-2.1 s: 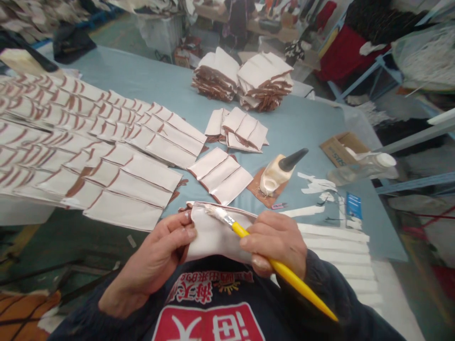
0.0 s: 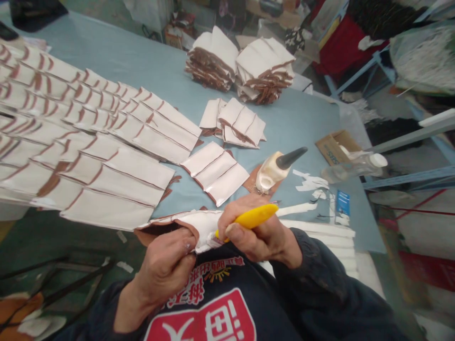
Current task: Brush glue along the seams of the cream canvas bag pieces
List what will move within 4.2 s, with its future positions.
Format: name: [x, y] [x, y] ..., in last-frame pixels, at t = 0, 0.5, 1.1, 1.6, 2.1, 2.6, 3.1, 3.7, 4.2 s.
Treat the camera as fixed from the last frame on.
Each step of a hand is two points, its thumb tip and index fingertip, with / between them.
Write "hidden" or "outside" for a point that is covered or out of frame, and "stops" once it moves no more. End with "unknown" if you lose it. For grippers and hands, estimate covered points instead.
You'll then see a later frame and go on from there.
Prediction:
yellow-handled glue brush: [240, 223] [245, 209] [295, 200] [298, 198] [286, 201] [241, 188] [271, 187] [325, 195] [302, 187]
cream canvas bag piece with brown seams: [191, 230] [194, 227] [199, 214] [173, 199] [166, 172] [147, 190] [141, 185] stops
left hand: [188, 244]/[196, 262] [188, 243]/[194, 262] [189, 228]/[201, 222] [155, 190]/[162, 186] [113, 162]/[120, 168] [86, 205]/[103, 197] [116, 183]/[122, 179] [221, 147]/[217, 149] [229, 136]/[228, 139]
right hand: [226, 232]/[222, 244] [258, 196]/[236, 212] [299, 187]/[290, 196] [303, 186]/[296, 194] [288, 191]/[286, 198] [244, 173]/[243, 185] [284, 173]/[273, 186] [337, 186]/[322, 195] [313, 179]/[299, 189]

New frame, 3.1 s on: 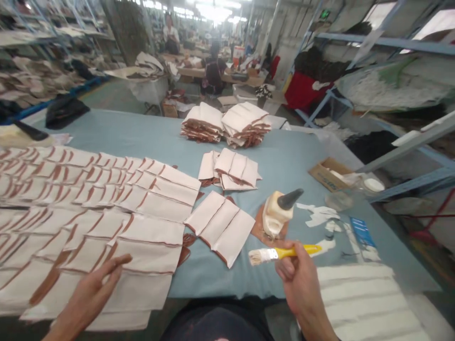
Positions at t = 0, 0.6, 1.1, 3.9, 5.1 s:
yellow-handled glue brush: [286, 253] [345, 244] [317, 236] [373, 304] [348, 273]
cream canvas bag piece with brown seams: [220, 227] [220, 227] [226, 222] [256, 237] [259, 236]
left hand: [123, 265]/[129, 256] [224, 200]/[220, 201] [230, 185]/[229, 186] [254, 262]/[267, 276] [253, 253]/[258, 268]
right hand: [295, 237]/[287, 248] [353, 234]/[342, 244] [325, 226]/[315, 237] [375, 312]/[334, 305] [339, 264]/[316, 272]

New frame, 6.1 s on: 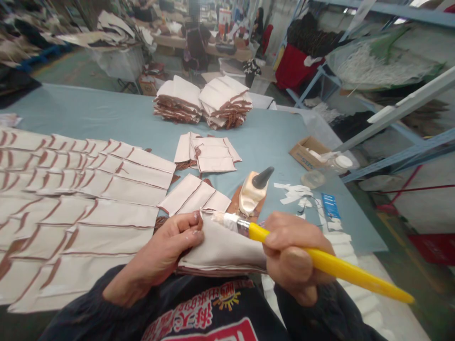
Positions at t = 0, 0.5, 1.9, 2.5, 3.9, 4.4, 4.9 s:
yellow-handled glue brush: [299, 251] hidden [327, 247] [237, 225] [244, 266] [242, 282] [243, 276]
cream canvas bag piece with brown seams: [223, 247] [220, 245] [244, 261] [214, 276] [178, 264] [178, 240] [184, 246]
left hand: [214, 243]/[198, 242] [211, 241]/[201, 238] [225, 254]/[215, 250] [202, 269]/[200, 262] [164, 274]/[163, 296] [170, 268]/[170, 296] [175, 262]/[176, 282]

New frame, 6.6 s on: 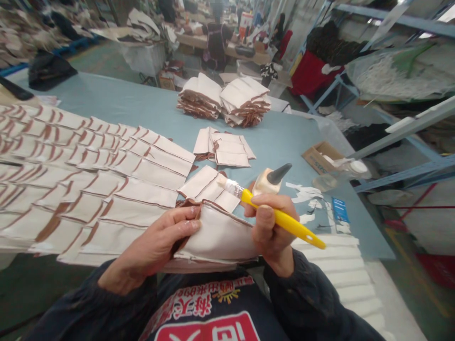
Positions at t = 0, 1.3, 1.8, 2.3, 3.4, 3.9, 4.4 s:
yellow-handled glue brush: [267, 210] hidden [271, 253] [275, 230] [275, 199] [263, 192] [268, 185]
cream canvas bag piece with brown seams: [217, 234] [214, 218] [210, 212] [215, 212] [233, 235] [228, 231] [233, 217]
left hand: [207, 227]/[206, 231] [210, 230]/[215, 247] [206, 227]/[212, 243] [210, 223]/[211, 235] [226, 224]/[224, 230] [223, 226]/[220, 230] [212, 221]/[213, 233]

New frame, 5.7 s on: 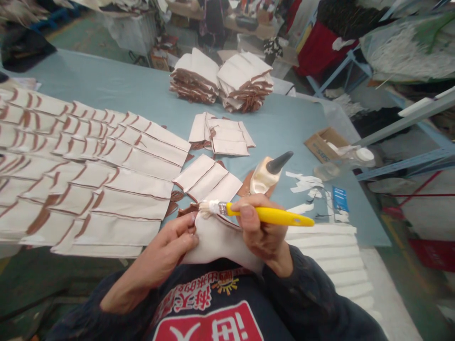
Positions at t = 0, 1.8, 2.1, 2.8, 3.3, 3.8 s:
yellow-handled glue brush: [256, 213] [263, 295] [268, 262] [276, 212] [283, 200] [276, 209]
cream canvas bag piece with brown seams: [222, 241] [221, 219] [224, 214] [220, 210] [235, 237] [238, 244]
left hand: [207, 243]/[220, 226] [221, 238]/[232, 251] [214, 236]/[221, 253] [206, 228]/[209, 246] [225, 231]/[231, 223] [222, 237]/[233, 222]
right hand: [240, 213]/[230, 221] [238, 280]/[249, 294] unknown

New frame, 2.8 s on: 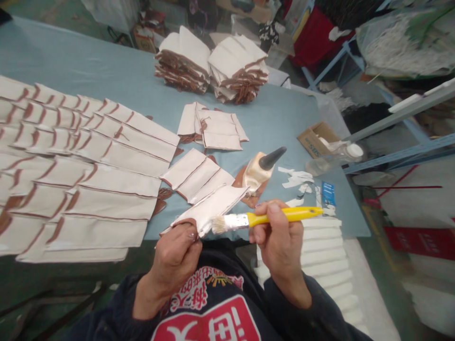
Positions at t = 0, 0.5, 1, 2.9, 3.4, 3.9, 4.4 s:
yellow-handled glue brush: [267, 218] [275, 208] [266, 218] [276, 189] [260, 182] [283, 201] [245, 203]
cream canvas bag piece with brown seams: [209, 210] [224, 239] [228, 246] [159, 136] [154, 144] [158, 143] [158, 143]
left hand: [192, 233]/[195, 254] [211, 239]/[218, 230] [207, 246]/[221, 227] [126, 132]/[129, 136] [129, 154]/[130, 149] [182, 190]/[181, 192] [199, 202]/[202, 204]
right hand: [268, 199]/[254, 214] [257, 203]/[246, 212] [245, 208]/[237, 214] [277, 177]/[268, 190] [264, 169]/[254, 182] [288, 191]/[276, 200] [245, 195]/[237, 203]

